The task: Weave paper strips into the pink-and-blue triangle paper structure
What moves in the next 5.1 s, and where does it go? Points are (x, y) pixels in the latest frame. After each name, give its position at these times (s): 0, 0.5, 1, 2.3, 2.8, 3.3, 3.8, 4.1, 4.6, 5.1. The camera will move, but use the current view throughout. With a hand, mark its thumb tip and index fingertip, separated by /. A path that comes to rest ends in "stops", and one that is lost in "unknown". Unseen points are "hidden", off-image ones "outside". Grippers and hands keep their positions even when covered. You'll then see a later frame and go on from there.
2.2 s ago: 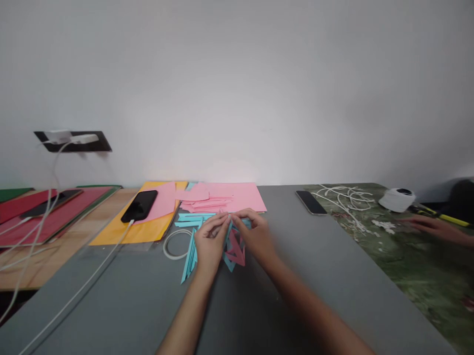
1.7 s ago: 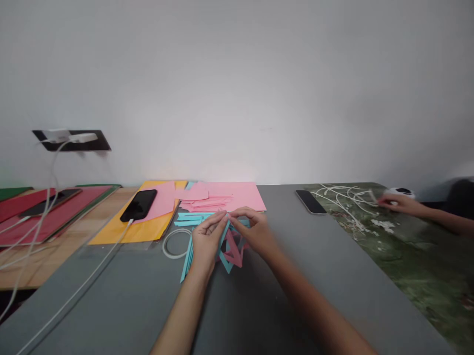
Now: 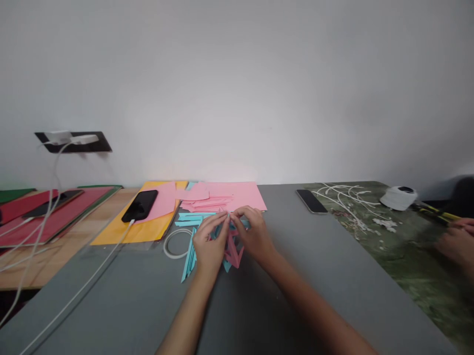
pink-and-blue woven paper triangle structure: (233, 244) (233, 243) (239, 243) (243, 213) (236, 216) (236, 225) (236, 237) (236, 242) (236, 246) (235, 240)
left hand: (229, 222)/(230, 217) (227, 220)/(228, 217) (232, 221)/(232, 218) (218, 215)/(223, 214) (213, 214)/(217, 208) (221, 218)/(222, 208) (223, 221)/(228, 224) (227, 220)/(229, 225) (231, 222)/(231, 226) (227, 220)/(227, 208)
right hand: (233, 217)/(233, 220) (233, 217)/(232, 222) (237, 216)/(238, 218) (269, 196)/(266, 197) (262, 202)/(260, 207) (240, 217)/(240, 213) (237, 221)/(238, 219) (236, 222)/(235, 219) (236, 222)/(234, 220) (240, 223)/(237, 221)

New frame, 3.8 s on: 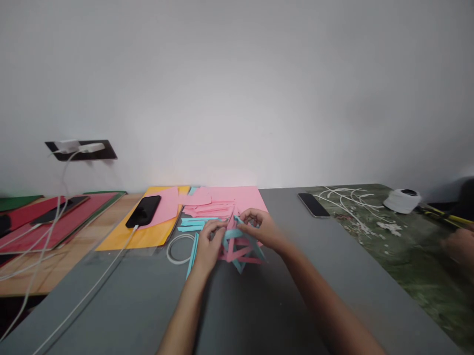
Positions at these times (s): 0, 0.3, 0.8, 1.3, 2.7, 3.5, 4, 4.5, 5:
pink-and-blue woven paper triangle structure: (238, 243) (238, 247) (238, 251) (237, 245) (240, 252) stops
left hand: (225, 226)/(230, 229) (229, 225)/(231, 230) (233, 227)/(233, 231) (229, 226)/(229, 213) (237, 230)/(237, 220) (237, 230)/(238, 220) (237, 231)/(237, 220) (238, 231)/(238, 221) (240, 233)/(240, 223)

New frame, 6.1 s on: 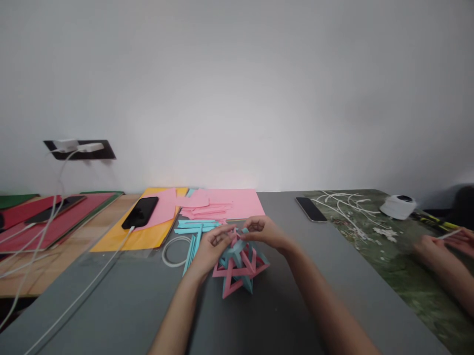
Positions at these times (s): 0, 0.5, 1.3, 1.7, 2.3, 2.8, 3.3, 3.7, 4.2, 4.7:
right hand: (241, 239)/(243, 235) (247, 236)/(244, 236) (239, 233)/(239, 233) (237, 232)/(236, 235) (236, 230)/(236, 236) (236, 229)/(236, 237) (235, 228)/(236, 236) (235, 230)/(236, 237) (239, 235)/(238, 233) (239, 232)/(238, 234)

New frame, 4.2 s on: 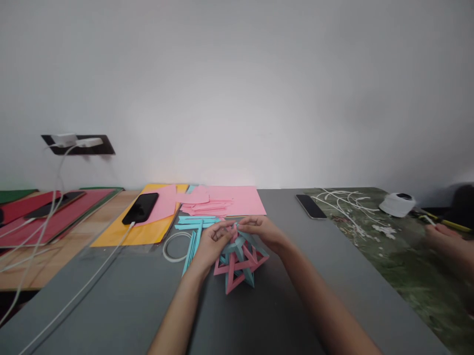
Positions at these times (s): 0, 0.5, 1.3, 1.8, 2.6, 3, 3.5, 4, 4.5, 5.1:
pink-and-blue woven paper triangle structure: (240, 259) (242, 260) (241, 261) (241, 262) (235, 247) (235, 243) (236, 243) (236, 244) (239, 248) (241, 249)
left hand: (237, 231)/(236, 224) (239, 232)/(237, 225) (240, 231)/(237, 226) (240, 231)/(237, 225) (232, 226)/(230, 239) (233, 224)/(231, 237) (232, 224)/(228, 237) (233, 225)/(230, 238) (236, 225)/(234, 238) (236, 226)/(235, 241)

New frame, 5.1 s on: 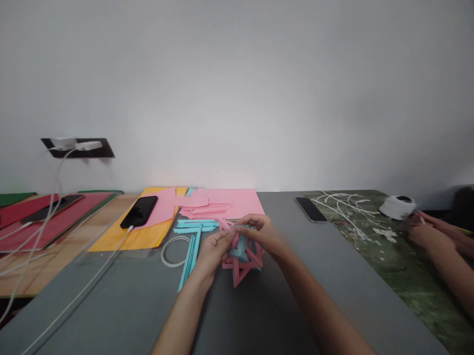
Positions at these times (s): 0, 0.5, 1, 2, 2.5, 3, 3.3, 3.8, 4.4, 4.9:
pink-and-blue woven paper triangle structure: (241, 253) (241, 251) (242, 249) (242, 249) (238, 245) (234, 245) (236, 250) (238, 249) (233, 249) (236, 254)
left hand: (236, 230)/(234, 245) (237, 231)/(237, 242) (239, 231)/(237, 241) (239, 231)/(236, 242) (235, 231)/(233, 228) (231, 230)/(231, 232) (231, 230)/(232, 233) (228, 229)/(230, 231) (229, 229)/(225, 221) (230, 232)/(231, 223)
right hand: (237, 229)/(238, 226) (239, 229)/(242, 221) (239, 230)/(244, 224) (239, 230)/(244, 224) (237, 226)/(249, 219) (237, 226)/(244, 218) (239, 228)/(245, 221) (240, 226)/(244, 224) (232, 228)/(243, 225) (236, 227)/(231, 222)

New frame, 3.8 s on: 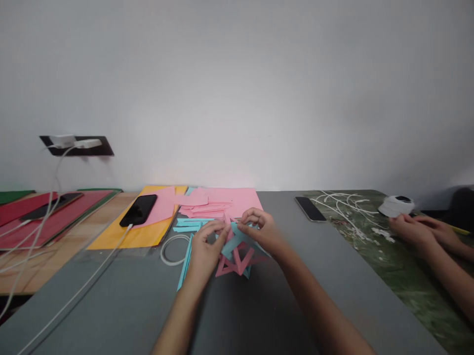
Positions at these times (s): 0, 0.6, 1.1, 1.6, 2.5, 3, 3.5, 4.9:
pink-and-blue woven paper triangle structure: (237, 248) (232, 248) (235, 253) (234, 254) (232, 253) (233, 251) (233, 252) (228, 241)
left hand: (227, 227)/(229, 230) (228, 228)/(224, 220) (229, 231)/(230, 222) (228, 231)/(234, 215) (229, 228)/(229, 224) (229, 229)/(231, 224) (230, 229)/(231, 226) (228, 228)/(224, 226)
right hand: (238, 225)/(242, 223) (231, 227)/(242, 224) (234, 226)/(230, 221) (236, 223)/(232, 225) (232, 228)/(230, 225) (236, 228)/(227, 221) (236, 227)/(229, 224) (234, 225)/(230, 219)

